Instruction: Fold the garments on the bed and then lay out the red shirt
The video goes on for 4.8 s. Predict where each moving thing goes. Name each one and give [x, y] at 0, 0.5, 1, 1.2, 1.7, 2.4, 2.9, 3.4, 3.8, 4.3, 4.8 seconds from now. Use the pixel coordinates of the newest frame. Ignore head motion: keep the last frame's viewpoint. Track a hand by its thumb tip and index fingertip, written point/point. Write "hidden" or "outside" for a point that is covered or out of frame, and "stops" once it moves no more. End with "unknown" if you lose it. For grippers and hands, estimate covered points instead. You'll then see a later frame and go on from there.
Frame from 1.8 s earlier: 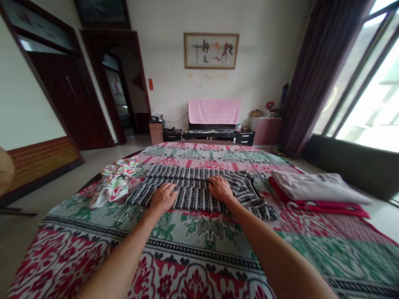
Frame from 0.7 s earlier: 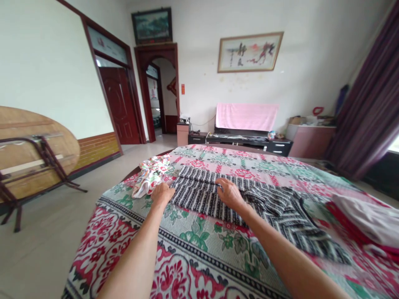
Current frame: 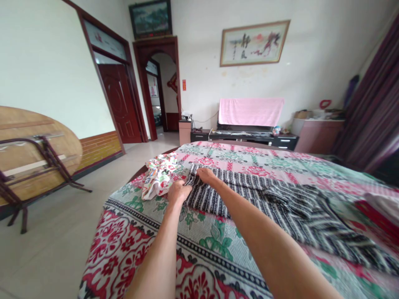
black and white striped knit garment: [256, 199] [256, 199] [271, 201] [278, 205] [282, 203] [280, 205] [274, 202] [261, 202] [272, 205] [272, 206] [269, 206]
left hand: [189, 187]/[188, 189] [195, 196]/[198, 192] [218, 187]/[218, 180] [231, 203]/[235, 197] [226, 209]/[230, 207] [213, 193]/[209, 201] [212, 198]/[208, 202] [207, 183]/[207, 182] [252, 206]/[252, 195] [251, 203]/[248, 201] [249, 213]/[243, 196]
right hand: [198, 173]/[194, 176] [192, 175]/[194, 173] [217, 168]/[215, 166] [231, 174]/[228, 172] [235, 179]/[235, 170] [231, 176]/[226, 170] [212, 180]/[213, 175] [213, 167]/[213, 169] [243, 173]/[247, 176] [253, 185]/[251, 175] [248, 178]/[242, 170]

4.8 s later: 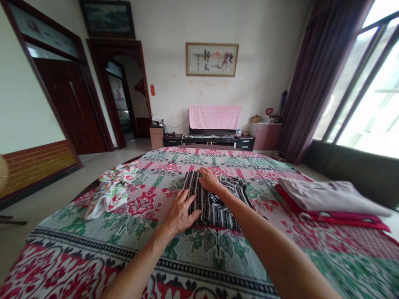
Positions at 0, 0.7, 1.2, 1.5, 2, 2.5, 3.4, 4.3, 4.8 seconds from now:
black and white striped knit garment: [213, 199] [213, 199] [216, 197] [214, 200] [212, 194] [199, 199] [197, 199] [205, 199] [211, 202]
left hand: [199, 210]/[195, 196] [200, 214]/[199, 198] [243, 225]/[240, 218] [263, 229]/[254, 223] [206, 202]/[204, 207] [183, 219]/[178, 225] [184, 214]/[174, 222] [180, 190]/[178, 189] unknown
right hand: [201, 178]/[198, 172] [224, 182]/[222, 175] [242, 181]/[242, 179] [240, 182]/[241, 186] [226, 165]/[227, 167] [194, 164]/[195, 166] [202, 174]/[202, 173] [228, 187]/[230, 188] [234, 189]/[234, 193]

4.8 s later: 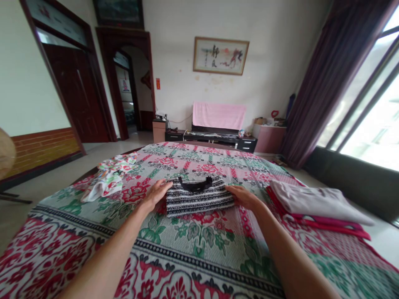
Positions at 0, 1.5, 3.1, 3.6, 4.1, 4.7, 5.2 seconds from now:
black and white striped knit garment: [199, 197] [202, 195] [201, 197] [272, 182] [332, 195] [316, 194] [316, 194]
white shirt with colorful print: [110, 176] [110, 176] [110, 176] [110, 176] [110, 176] [110, 176] [116, 169]
right hand: [225, 187]/[224, 191] [224, 190]/[227, 194] [230, 193]/[235, 196] [293, 176]/[296, 181] [354, 182]/[351, 180] [240, 184]/[232, 181] [207, 189]/[202, 190]

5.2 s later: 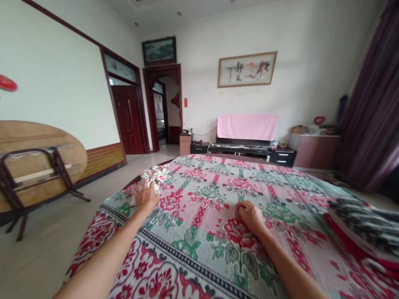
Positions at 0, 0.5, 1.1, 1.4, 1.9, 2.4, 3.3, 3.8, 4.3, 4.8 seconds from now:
white shirt with colorful print: [155, 179] [158, 183] [212, 205] [206, 204] [208, 205] [223, 211] [225, 214] [217, 209] stops
left hand: [156, 193]/[153, 181] [178, 186]/[179, 188] [198, 190]/[199, 191] [182, 199]/[184, 195] [186, 202]/[193, 199] [202, 227]/[208, 227] [185, 202]/[186, 202] [164, 185]/[163, 184] [163, 187]/[163, 181] [191, 203]/[191, 204]
right hand: [242, 208]/[235, 207] [244, 205]/[238, 203] [255, 199]/[250, 197] [246, 200]/[242, 203] [246, 202]/[244, 199] [272, 201]/[271, 195] unknown

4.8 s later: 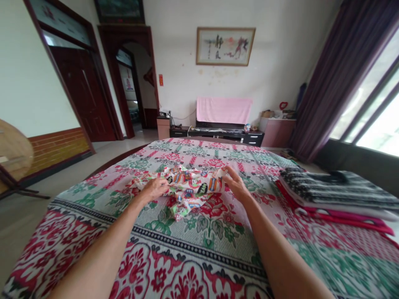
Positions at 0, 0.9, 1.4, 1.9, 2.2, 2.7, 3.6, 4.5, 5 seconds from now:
white shirt with colorful print: [186, 188] [186, 186] [183, 183] [184, 186] [198, 186] [197, 199] [200, 198] [201, 189] [197, 183]
left hand: [166, 185]/[166, 186] [169, 198]/[170, 198] [144, 172]/[144, 172] unknown
right hand: [223, 176]/[223, 167] [217, 189]/[210, 184] [227, 174]/[226, 178] [220, 178]/[220, 178] [246, 172]/[245, 169] [233, 172]/[229, 170] [231, 195]/[225, 196] [213, 215]/[218, 196] [241, 187]/[236, 184]

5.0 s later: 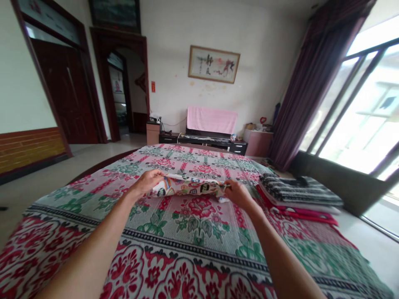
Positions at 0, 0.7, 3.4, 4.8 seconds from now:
white shirt with colorful print: [189, 186] [195, 154] [196, 202] [200, 183]
left hand: [164, 178]/[164, 178] [170, 113]/[170, 115] [174, 182]/[172, 181] [178, 161]/[179, 155]
right hand: [228, 189]/[223, 187] [235, 127]/[230, 123] [224, 180]/[226, 181] [222, 161]/[221, 151]

